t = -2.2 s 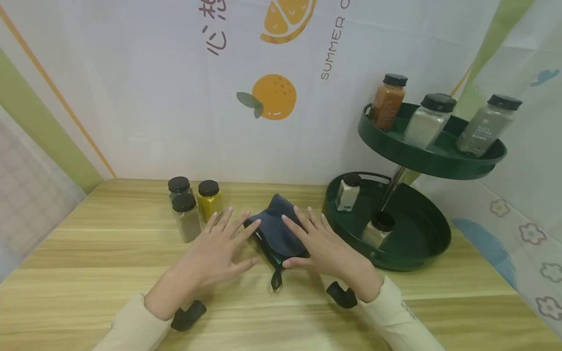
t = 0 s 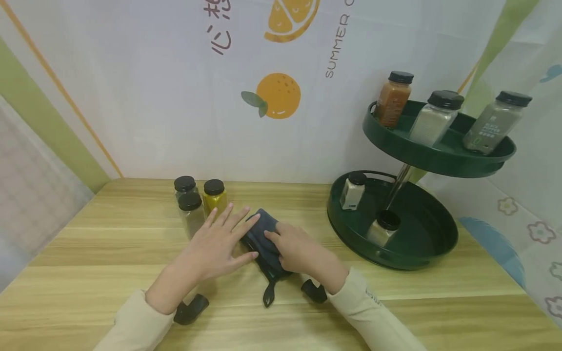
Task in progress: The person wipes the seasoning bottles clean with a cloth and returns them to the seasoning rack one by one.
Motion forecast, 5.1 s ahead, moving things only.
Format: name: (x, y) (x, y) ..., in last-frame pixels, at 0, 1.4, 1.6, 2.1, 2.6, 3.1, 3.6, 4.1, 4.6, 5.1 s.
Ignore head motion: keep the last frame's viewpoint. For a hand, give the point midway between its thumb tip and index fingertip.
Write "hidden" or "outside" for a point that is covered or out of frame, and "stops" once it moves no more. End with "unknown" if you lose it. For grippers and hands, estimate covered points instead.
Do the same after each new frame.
dark blue cloth: (265, 244) (260, 238) (261, 237) (269, 235) (272, 233) (291, 204) (279, 212) (276, 224) (288, 230) (302, 219)
black-capped bottle of brown seasoning: (192, 215) (193, 216) (193, 217) (194, 217) (195, 219) (230, 226) (262, 243) (263, 248) (270, 244) (271, 243)
left hand: (253, 235) (189, 204) (192, 213) (195, 214) (195, 216) (233, 229) (271, 242) (275, 240) (277, 244) (276, 249)
right hand: (268, 243) (268, 256) (271, 252) (279, 237) (277, 242) (297, 212) (286, 209) (280, 222) (292, 222) (306, 213)

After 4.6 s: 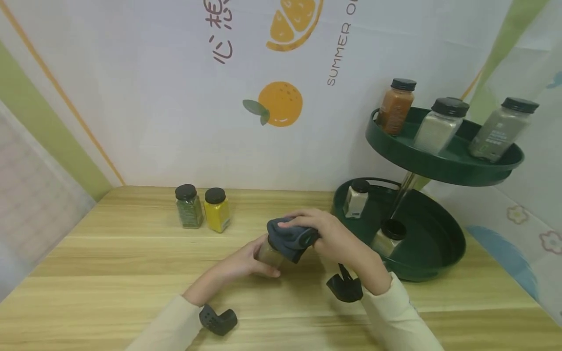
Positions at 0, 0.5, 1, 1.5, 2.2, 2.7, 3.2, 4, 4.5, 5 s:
dark blue cloth: (290, 239) (304, 228) (283, 246) (305, 238) (289, 243) (309, 237) (298, 232) (291, 240) (305, 222) (283, 240)
right hand: (294, 230) (308, 221) (291, 237) (311, 230) (296, 233) (314, 230) (303, 226) (298, 233) (308, 220) (290, 233)

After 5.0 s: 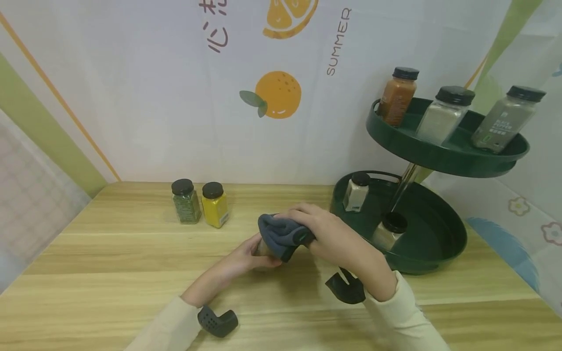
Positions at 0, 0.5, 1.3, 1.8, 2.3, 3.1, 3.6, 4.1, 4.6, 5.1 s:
dark blue cloth: (283, 236) (297, 230) (281, 241) (295, 234) (313, 221) (303, 232) (292, 225) (291, 233) (304, 223) (282, 237)
black-capped bottle of brown seasoning: (265, 250) (273, 245) (264, 251) (272, 246) (276, 244) (274, 243) (272, 245) (270, 247) (274, 244) (265, 251)
right hand: (290, 228) (303, 224) (289, 232) (304, 227) (318, 217) (309, 226) (298, 220) (298, 227) (312, 218) (292, 229)

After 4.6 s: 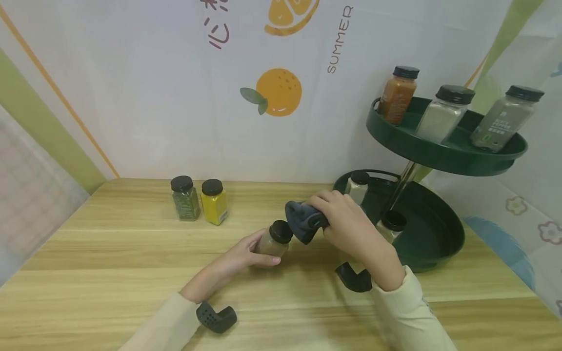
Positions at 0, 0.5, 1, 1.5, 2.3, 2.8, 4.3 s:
dark blue cloth: (304, 220) (282, 234) (299, 229) (300, 229) (268, 236) (277, 239) (287, 239)
black-capped bottle of brown seasoning: (274, 242) (265, 248) (274, 242) (269, 240) (277, 255) (256, 233) (264, 236)
left hand: (276, 248) (277, 243) (276, 247) (270, 239) (265, 240) (259, 240) (267, 242)
right hand: (312, 216) (292, 226) (305, 224) (306, 223) (276, 231) (286, 236) (297, 237)

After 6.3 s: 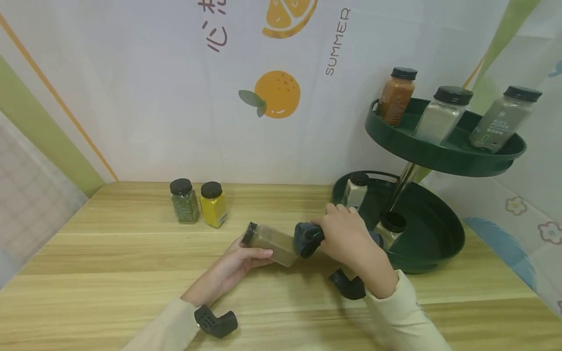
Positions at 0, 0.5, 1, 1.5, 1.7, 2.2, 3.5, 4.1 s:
dark blue cloth: (307, 239) (266, 235) (287, 235) (292, 219) (266, 239) (282, 245) (288, 247) (307, 238)
black-capped bottle of brown seasoning: (271, 244) (276, 256) (265, 240) (269, 243) (266, 241) (260, 238) (264, 240) (270, 243)
right hand: (316, 231) (277, 234) (297, 238) (298, 220) (275, 233) (288, 239) (293, 241) (313, 231)

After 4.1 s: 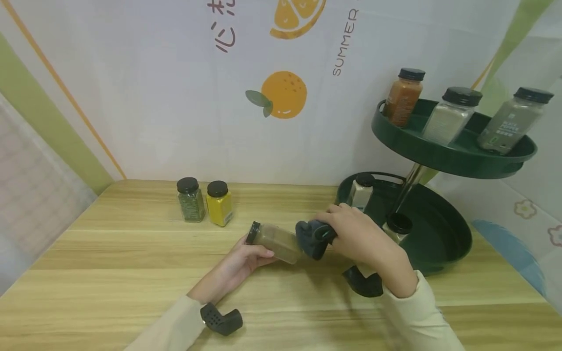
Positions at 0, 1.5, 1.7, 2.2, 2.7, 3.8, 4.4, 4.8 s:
dark blue cloth: (313, 238) (299, 225) (279, 234) (285, 240) (299, 245) (284, 243) (307, 246) (289, 234)
black-capped bottle of brown seasoning: (275, 243) (274, 242) (262, 238) (263, 238) (274, 243) (263, 239) (276, 245) (274, 247)
right hand: (318, 231) (309, 224) (289, 230) (293, 239) (308, 242) (291, 240) (315, 243) (296, 232)

